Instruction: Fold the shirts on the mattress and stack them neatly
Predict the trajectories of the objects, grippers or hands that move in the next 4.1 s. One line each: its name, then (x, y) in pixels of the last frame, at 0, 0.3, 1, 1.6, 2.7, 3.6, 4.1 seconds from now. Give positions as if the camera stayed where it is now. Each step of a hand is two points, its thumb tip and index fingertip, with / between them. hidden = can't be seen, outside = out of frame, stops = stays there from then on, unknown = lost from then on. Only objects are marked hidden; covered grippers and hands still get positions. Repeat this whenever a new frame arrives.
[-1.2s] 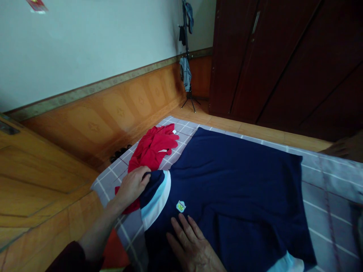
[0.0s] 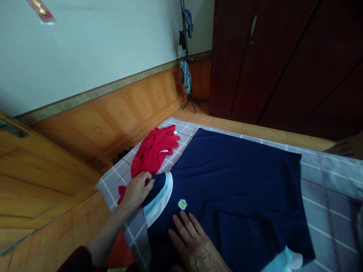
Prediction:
navy polo shirt with light blue and white trim: (228, 198) (228, 198) (228, 199) (227, 200) (227, 199) (223, 213) (217, 206)
left hand: (153, 180)/(152, 182) (150, 177)/(150, 175) (156, 180)/(158, 176) (159, 181)/(157, 178) (155, 183)/(154, 180) (161, 235)/(173, 224) (160, 233)/(173, 232)
right hand: (177, 269)/(167, 232) (177, 269)/(168, 232) (173, 270)/(167, 232) (175, 269)/(168, 232) (172, 270)/(168, 233) (198, 186)/(198, 183) (192, 169)/(193, 172)

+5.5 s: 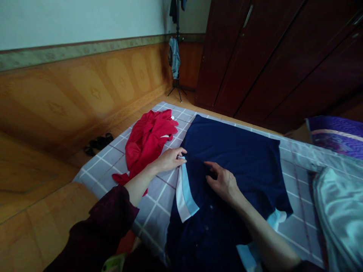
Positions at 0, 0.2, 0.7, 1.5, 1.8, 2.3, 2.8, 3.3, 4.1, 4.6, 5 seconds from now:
navy polo shirt with light blue and white trim: (226, 185) (225, 184) (223, 185) (219, 196) (221, 199) (221, 207) (219, 205) (220, 206) (222, 206) (228, 200) (231, 160)
left hand: (186, 160)/(188, 154) (185, 158)/(183, 159) (184, 158)/(182, 158) (193, 182)/(197, 160) (199, 225)/(197, 221) (176, 254)/(207, 262) (160, 260)/(185, 271) (163, 227)/(193, 231) (169, 204)/(195, 210) (180, 211)/(199, 224) (216, 135)/(210, 138)
right hand: (210, 176)/(206, 162) (211, 175)/(207, 163) (211, 174)/(207, 165) (204, 191)/(207, 172) outside/(214, 258) outside outside outside outside unknown

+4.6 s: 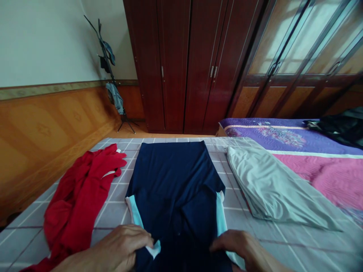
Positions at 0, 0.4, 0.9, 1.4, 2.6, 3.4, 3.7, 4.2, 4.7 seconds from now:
navy polo shirt with light blue and white trim: (176, 202) (174, 167) (175, 164) (175, 187) (173, 187) (172, 176) (173, 176) (172, 181) (174, 183)
left hand: (130, 248)/(155, 248) (156, 151)/(154, 156) (147, 179)/(145, 178) (137, 203)/(137, 200) (158, 164)/(153, 173) (157, 160)/(159, 162) (156, 161)/(155, 164) (151, 164)/(150, 169) (149, 167)/(148, 167)

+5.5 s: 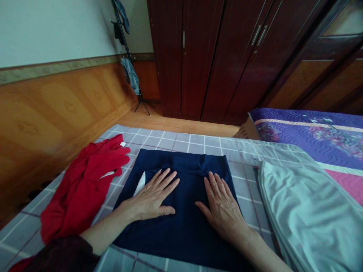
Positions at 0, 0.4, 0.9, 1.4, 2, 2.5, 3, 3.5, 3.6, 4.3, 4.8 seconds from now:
navy polo shirt with light blue and white trim: (181, 204) (182, 202) (181, 204) (177, 205) (174, 206) (173, 204) (173, 206) (163, 203) (160, 202) (136, 197) (141, 198)
left hand: (174, 213)/(180, 181) (170, 208)/(176, 179) (163, 231)/(171, 201) (158, 239)/(167, 209) (145, 236)/(155, 205) outside/(179, 238) outside/(182, 266) (146, 210)/(166, 197) (146, 199)/(165, 195) (109, 210)/(121, 213) (118, 221)/(125, 202)
right hand: (196, 202)/(202, 179) (194, 201)/(200, 178) (196, 201)/(200, 179) (174, 268)/(175, 218) (221, 252)/(227, 222) (237, 238)/(245, 225) (231, 234)/(247, 251) (223, 217)/(222, 221) (201, 200)/(202, 201) (136, 251)/(132, 215) (150, 252)/(142, 240)

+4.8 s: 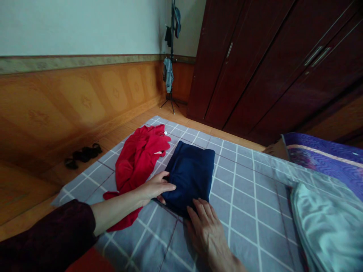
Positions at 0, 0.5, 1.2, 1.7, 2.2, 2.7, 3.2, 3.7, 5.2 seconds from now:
navy polo shirt with light blue and white trim: (189, 178) (187, 180) (207, 199) (208, 194) (204, 195) (206, 197) stops
left hand: (176, 187)/(174, 177) (157, 189)/(161, 181) (200, 262)/(196, 259) (178, 159)/(178, 158) (172, 158)/(173, 158) (201, 182)/(204, 172) (215, 197)/(225, 177) (219, 192)/(225, 173) (192, 175)/(188, 160)
right hand: (194, 218)/(187, 208) (199, 221)/(191, 210) (238, 242)/(227, 231) (211, 228)/(199, 222) unknown

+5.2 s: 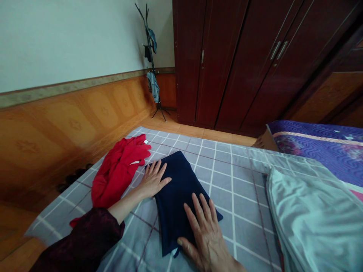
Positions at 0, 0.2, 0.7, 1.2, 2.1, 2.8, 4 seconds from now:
navy polo shirt with light blue and white trim: (181, 201) (180, 201) (180, 202) (178, 203) (183, 210) outside outside
left hand: (169, 179)/(166, 164) (166, 185)/(164, 168) (159, 173)/(161, 162) (164, 165)/(162, 161) unknown
right hand: (179, 243)/(182, 208) outside/(163, 239) (207, 249)/(204, 225) (213, 212)/(216, 211) (216, 229)/(217, 227) unknown

